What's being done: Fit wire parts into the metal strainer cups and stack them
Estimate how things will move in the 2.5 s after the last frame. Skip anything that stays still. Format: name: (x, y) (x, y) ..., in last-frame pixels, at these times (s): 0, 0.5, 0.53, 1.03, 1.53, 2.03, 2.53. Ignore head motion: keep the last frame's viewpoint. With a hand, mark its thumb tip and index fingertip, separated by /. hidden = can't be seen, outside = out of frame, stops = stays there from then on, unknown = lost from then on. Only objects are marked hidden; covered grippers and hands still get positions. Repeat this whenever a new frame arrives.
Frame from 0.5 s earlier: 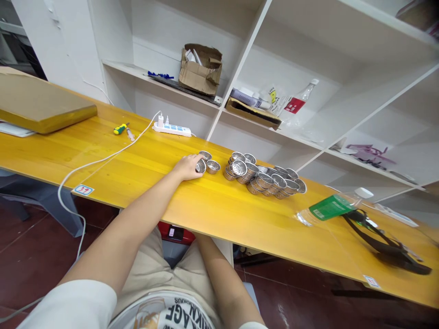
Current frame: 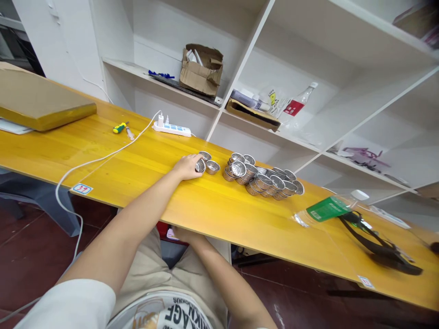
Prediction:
metal strainer cup: (200, 166) (199, 166) (199, 166) (201, 166) (202, 169) (202, 163) (190, 160)

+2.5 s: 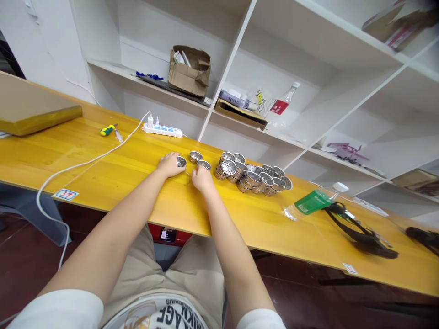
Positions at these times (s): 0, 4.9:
right hand: (193, 170)/(192, 171) (170, 231)/(163, 233)

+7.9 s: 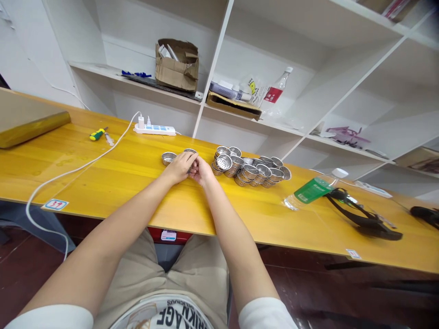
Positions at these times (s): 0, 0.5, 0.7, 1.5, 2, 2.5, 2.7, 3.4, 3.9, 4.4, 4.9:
left hand: (189, 168)/(199, 155) (192, 165)/(198, 153) (191, 166)/(197, 154) (190, 168)/(196, 155) (190, 167)/(195, 154) (192, 168)/(196, 154) (190, 170)/(195, 154) (191, 170)/(195, 155) (191, 170)/(195, 155) (192, 170)/(189, 158) (191, 171)/(188, 159)

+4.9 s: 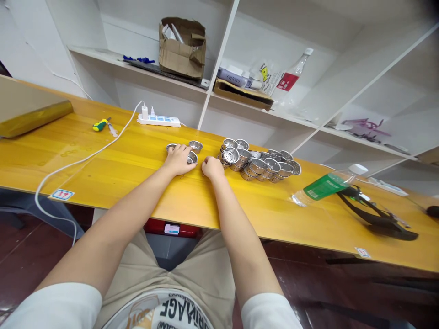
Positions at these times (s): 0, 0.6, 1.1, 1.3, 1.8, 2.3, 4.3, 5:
metal strainer cup: (191, 158) (190, 160) (178, 141) (175, 145) stops
metal strainer cup: (195, 146) (195, 146) (195, 146) (195, 146) (198, 153) (199, 155) (175, 142) (175, 142)
left hand: (195, 163)/(192, 152) (193, 167)/(193, 155) (186, 148)/(181, 133) (180, 150)/(177, 139) (188, 157)/(192, 140) (193, 163)/(201, 149) (183, 148)/(173, 133) (193, 135)/(194, 124)
right hand: (204, 162)/(204, 163) (202, 167)/(205, 165) (203, 161)/(204, 160) (201, 157)/(202, 148) (195, 160)/(195, 160) (194, 163)/(196, 162) (202, 152)/(200, 157) (203, 165)/(202, 166)

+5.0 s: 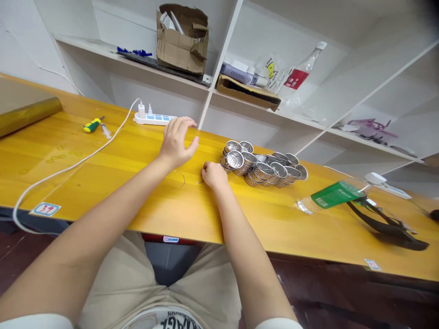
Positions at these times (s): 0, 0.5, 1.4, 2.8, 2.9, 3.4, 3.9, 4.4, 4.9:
metal strainer cup: (174, 145) (173, 144) (173, 144) (172, 144) (174, 146) (174, 148) (165, 141) (182, 155) (186, 161)
left hand: (194, 140)/(196, 126) (183, 197)/(190, 197) (180, 184)/(188, 181) (178, 154)/(169, 140) (179, 154)/(170, 141) (178, 156)/(171, 144) (172, 147)/(161, 138) (183, 164)/(183, 142) (188, 168)/(189, 148)
right hand: (204, 169)/(203, 170) (204, 170)/(204, 173) (202, 168)/(202, 170) (192, 159)/(189, 161) (191, 158)/(188, 161) (195, 152)/(193, 155) (192, 155)/(190, 158) (204, 145)/(201, 150) (196, 149)/(193, 154)

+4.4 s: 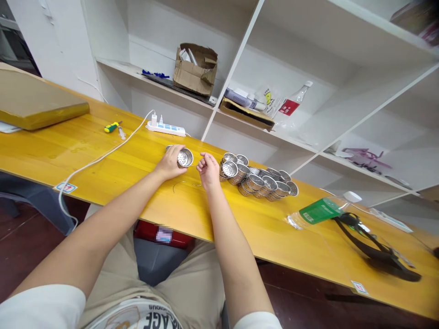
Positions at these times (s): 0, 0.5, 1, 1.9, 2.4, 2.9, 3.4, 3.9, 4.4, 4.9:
metal strainer cup: (185, 159) (187, 164) (187, 166) (191, 171) (190, 170) (189, 169) (189, 169) (189, 170) (195, 168) (201, 165)
left hand: (184, 167)/(186, 147) (188, 171)/(191, 154) (187, 173)/(191, 155) (192, 177)/(197, 161) (191, 176)/(197, 160) (191, 175)/(194, 159) (191, 175)/(192, 161) (192, 176)/(193, 163) (182, 159)/(181, 152) (176, 152)/(164, 157)
right hand: (204, 151)/(201, 155) (196, 154)/(194, 158) (197, 156)/(196, 159) (196, 163)/(199, 168) (194, 163)/(198, 167) (193, 164)/(196, 165) (192, 165)/(194, 170) (190, 168)/(197, 172) unknown

